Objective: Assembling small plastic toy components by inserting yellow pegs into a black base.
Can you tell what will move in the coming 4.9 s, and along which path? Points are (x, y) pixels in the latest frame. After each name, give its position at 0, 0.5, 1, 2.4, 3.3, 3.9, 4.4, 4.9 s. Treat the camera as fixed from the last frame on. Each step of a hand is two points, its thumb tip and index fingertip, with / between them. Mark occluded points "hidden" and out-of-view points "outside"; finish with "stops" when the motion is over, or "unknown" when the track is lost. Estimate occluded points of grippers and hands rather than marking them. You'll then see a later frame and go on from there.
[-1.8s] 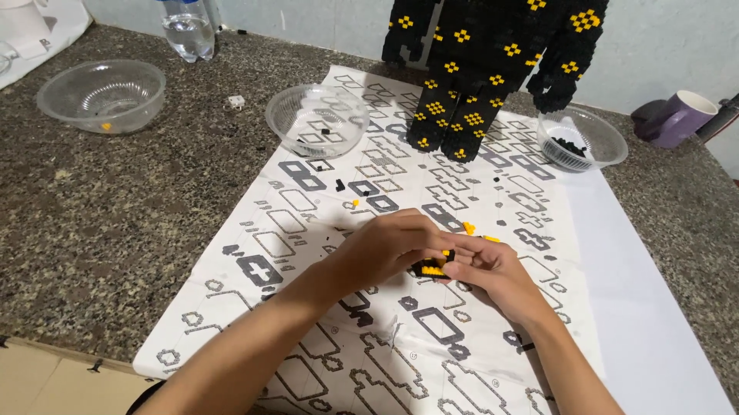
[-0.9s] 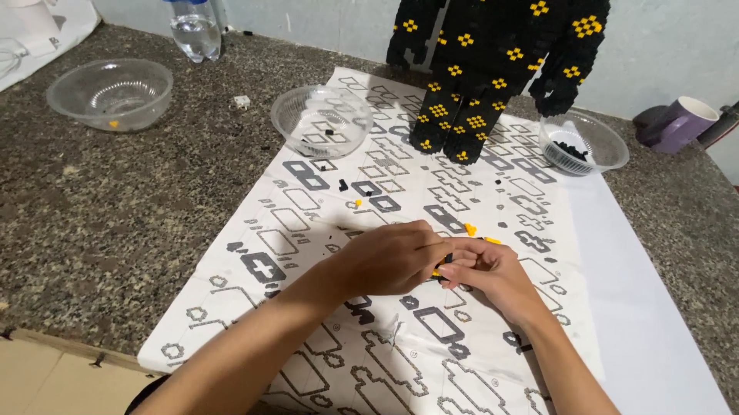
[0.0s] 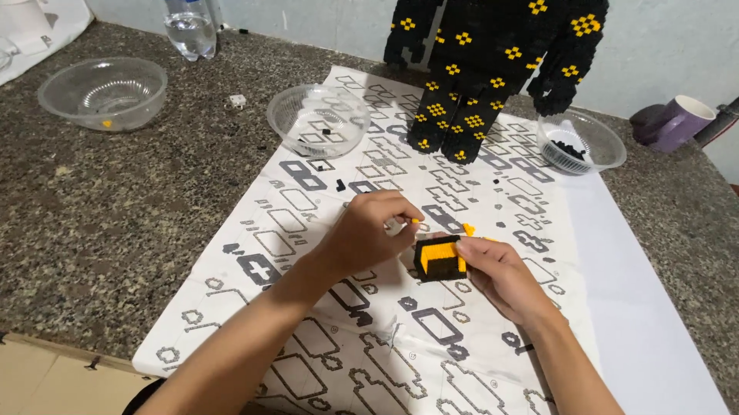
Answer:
black and yellow brick assembly: (440, 258) (439, 257) (439, 254) (452, 232) (454, 229) stops
left hand: (419, 224)/(421, 228) (401, 226)/(410, 222) (415, 229)/(423, 225) (450, 251)/(454, 251) (448, 249)/(450, 250) stops
right hand: (456, 248)/(437, 236) (455, 238)/(440, 242) (456, 235)/(445, 237) (438, 270)/(456, 215) stops

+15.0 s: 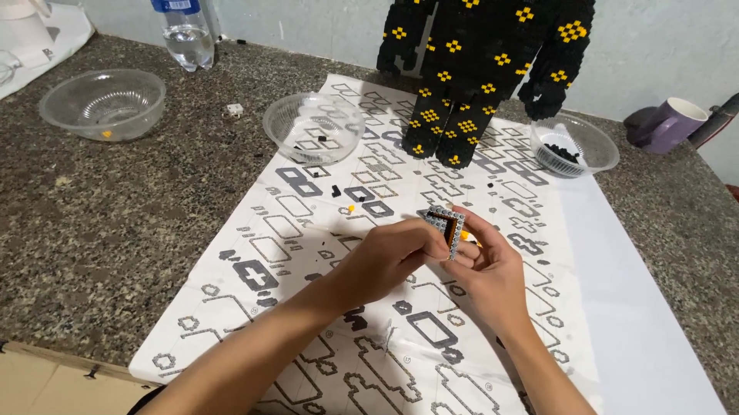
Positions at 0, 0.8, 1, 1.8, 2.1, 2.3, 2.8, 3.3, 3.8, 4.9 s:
black and yellow brick assembly: (446, 231) (445, 231) (444, 233) (444, 232) (443, 233) (443, 233) (437, 236) (433, 247) (434, 249) (419, 242)
small yellow peg: hidden hidden hidden hidden hidden hidden (445, 239) (438, 232) hidden (396, 202)
left hand: (438, 248)/(436, 261) (434, 245)/(430, 264) (434, 244)/(429, 265) (432, 243)/(425, 267) (430, 243)/(425, 265) (432, 250)/(427, 268) (438, 236)/(440, 244) (425, 235)/(446, 228) (422, 242)/(444, 228) (400, 206)/(396, 205)
right hand: (437, 270)/(454, 213) (438, 272)/(453, 214) (435, 271)/(452, 214) (435, 270)/(452, 214) (436, 273)/(452, 217) (431, 275)/(449, 219) (427, 265)/(432, 235) (434, 256)/(427, 232) (427, 265)/(426, 225) (429, 251)/(414, 240)

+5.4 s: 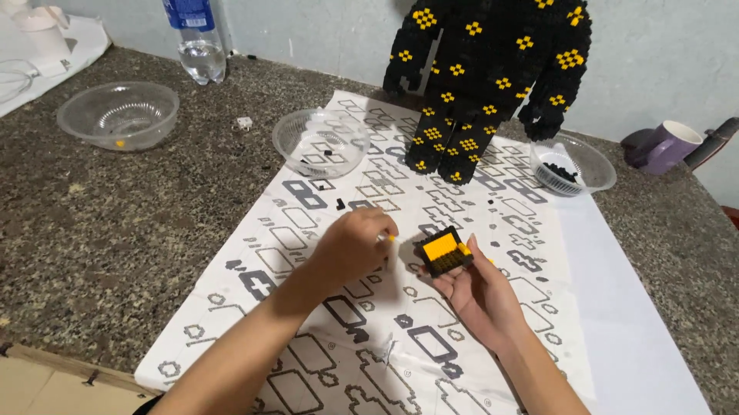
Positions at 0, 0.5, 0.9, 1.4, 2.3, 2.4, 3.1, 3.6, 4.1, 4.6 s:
black and yellow brick assembly: (443, 251) (435, 261) (431, 258) (426, 261) (419, 269) (419, 268) (416, 270) (422, 264) (447, 244) (449, 251)
left hand: (392, 232)/(391, 238) (426, 250)/(426, 244) (421, 250)/(419, 246) (419, 250)/(418, 248) (420, 242)/(424, 240) (420, 242)/(424, 240) (419, 248)/(419, 251) (420, 247)/(428, 246) (424, 256)/(435, 225) (431, 261)/(443, 220)
right hand: (469, 239)/(434, 241) (463, 239)/(430, 248) (436, 266)/(431, 261) (432, 267)/(429, 262) (422, 278)/(424, 258) (422, 280)/(424, 261) (418, 294)/(424, 257) (421, 287)/(430, 247) (451, 265)/(456, 234) (445, 281)/(463, 226)

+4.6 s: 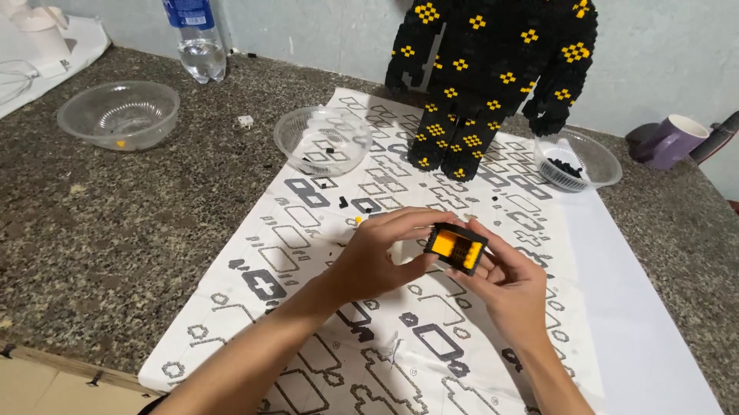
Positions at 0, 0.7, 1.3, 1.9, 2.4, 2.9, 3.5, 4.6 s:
black and yellow brick assembly: (455, 248) (459, 230) (442, 258) (449, 263) (443, 267) (442, 270) (440, 273) (455, 272)
left hand: (438, 258)/(450, 216) (440, 250)/(441, 202) (440, 249)/(449, 238) (437, 245)/(453, 239) (443, 251)/(464, 243) (442, 251)/(462, 244) (446, 259)/(451, 252) (447, 258)/(461, 249)
right hand: (451, 278)/(469, 223) (469, 256)/(455, 234) (445, 266)/(450, 235) (463, 260)/(445, 232) (460, 259)/(440, 244) (458, 259)/(437, 253) (458, 264)/(445, 252) (456, 273)/(446, 249)

